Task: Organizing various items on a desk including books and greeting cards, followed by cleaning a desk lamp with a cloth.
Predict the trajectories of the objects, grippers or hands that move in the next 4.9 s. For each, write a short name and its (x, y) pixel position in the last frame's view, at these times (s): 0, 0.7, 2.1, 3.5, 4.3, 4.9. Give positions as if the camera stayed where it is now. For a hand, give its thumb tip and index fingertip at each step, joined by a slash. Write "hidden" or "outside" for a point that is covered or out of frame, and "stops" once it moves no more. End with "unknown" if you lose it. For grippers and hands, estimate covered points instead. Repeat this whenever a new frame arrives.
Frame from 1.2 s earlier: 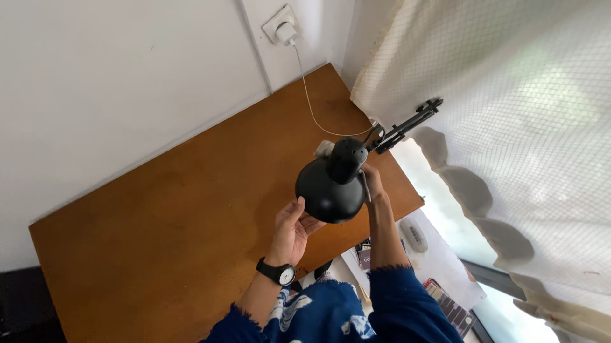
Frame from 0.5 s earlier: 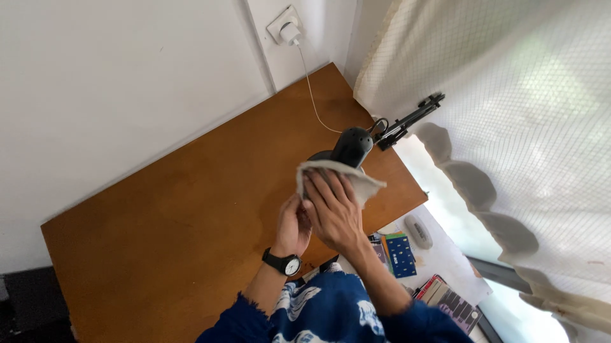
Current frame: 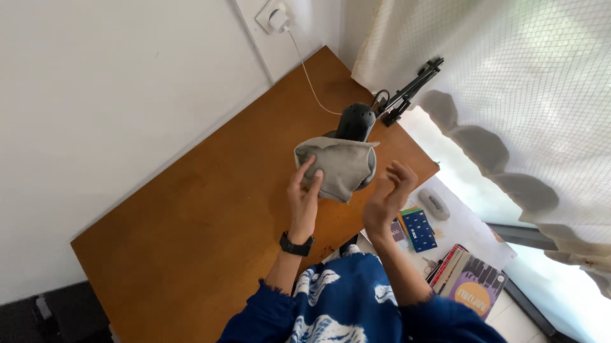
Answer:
grey cleaning cloth: (336, 166) (328, 129) (342, 165) (355, 160) (350, 159) (318, 135)
black desk lamp: (350, 136) (349, 158) (364, 156) (347, 144) (344, 141) (347, 155)
left hand: (317, 177)/(308, 156) (333, 128)/(344, 134) (352, 179)/(343, 154) (318, 179)/(321, 174) (313, 172)/(317, 165) (316, 172)/(320, 167)
right hand: (376, 179)/(381, 171) (385, 175)/(370, 175) (392, 175)/(384, 189) (333, 184)/(334, 161) (336, 191)/(328, 173) (354, 136)/(346, 138)

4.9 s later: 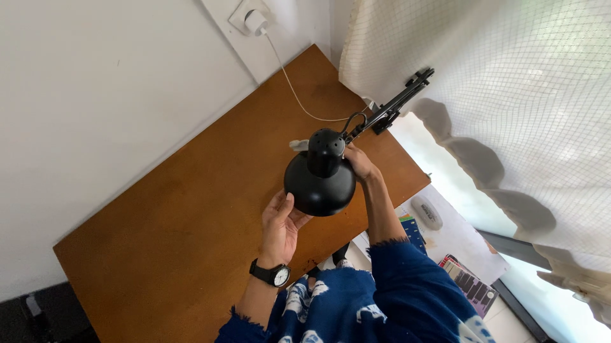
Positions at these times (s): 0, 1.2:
grey cleaning cloth: (300, 146) (343, 198)
black desk lamp: (322, 176) (312, 167)
right hand: (337, 147)/(330, 148) (351, 192)/(353, 180)

